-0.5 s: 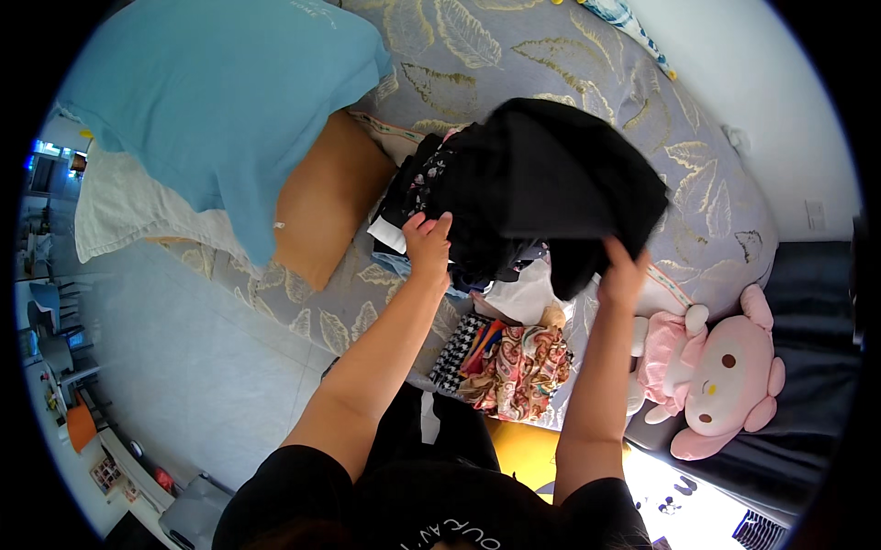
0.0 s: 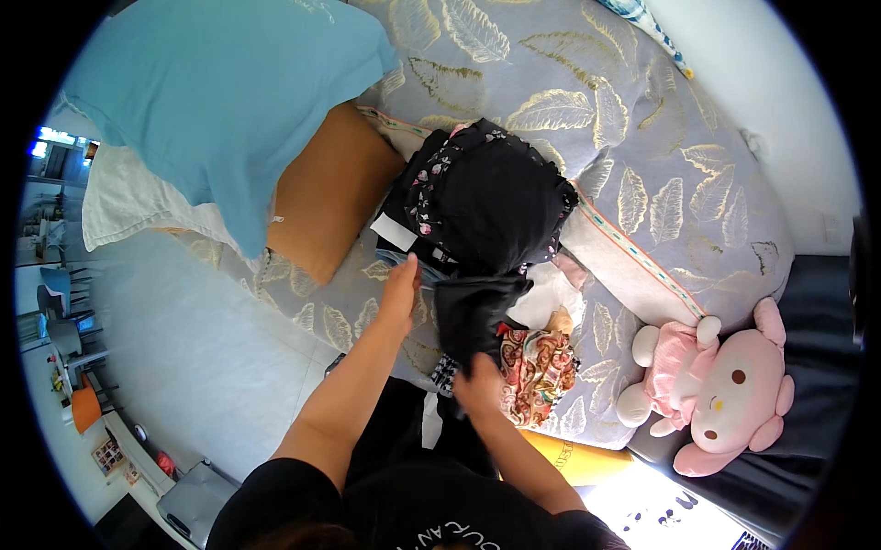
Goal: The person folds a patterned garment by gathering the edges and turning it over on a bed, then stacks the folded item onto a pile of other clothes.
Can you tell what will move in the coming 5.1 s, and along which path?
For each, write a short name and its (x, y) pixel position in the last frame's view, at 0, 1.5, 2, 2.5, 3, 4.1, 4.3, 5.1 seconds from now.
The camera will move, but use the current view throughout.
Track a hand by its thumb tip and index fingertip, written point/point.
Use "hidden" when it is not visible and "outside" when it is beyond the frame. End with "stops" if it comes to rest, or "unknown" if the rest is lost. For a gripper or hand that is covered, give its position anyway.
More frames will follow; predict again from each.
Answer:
plain black garment: (475, 313) (436, 329) stops
bundle of pink and black floral clothes: (491, 195) (511, 179) (561, 183) (623, 209) (644, 311) (613, 292) (614, 274) (617, 299)
folded black garment: (409, 192) (409, 192) (409, 192) (458, 188) (488, 199) (529, 252) stops
red, white and navy jacket: (395, 231) (395, 231) (395, 231) (395, 231) (395, 231) (395, 231) (445, 213) (458, 206)
left hand: (412, 257)/(415, 261) (491, 213)/(482, 214) (460, 255)/(447, 247) (448, 198)/(437, 205) (437, 205)/(431, 212) (421, 245)/(414, 259) (412, 228)/(413, 244) (463, 229)/(465, 228)
right hand: (460, 369)/(471, 358) (504, 216)/(516, 188) (569, 196)/(577, 186) (663, 231)/(651, 224) (681, 343)/(670, 327) (648, 326)/(642, 314) (648, 311)/(646, 298) (652, 331)/(643, 322)

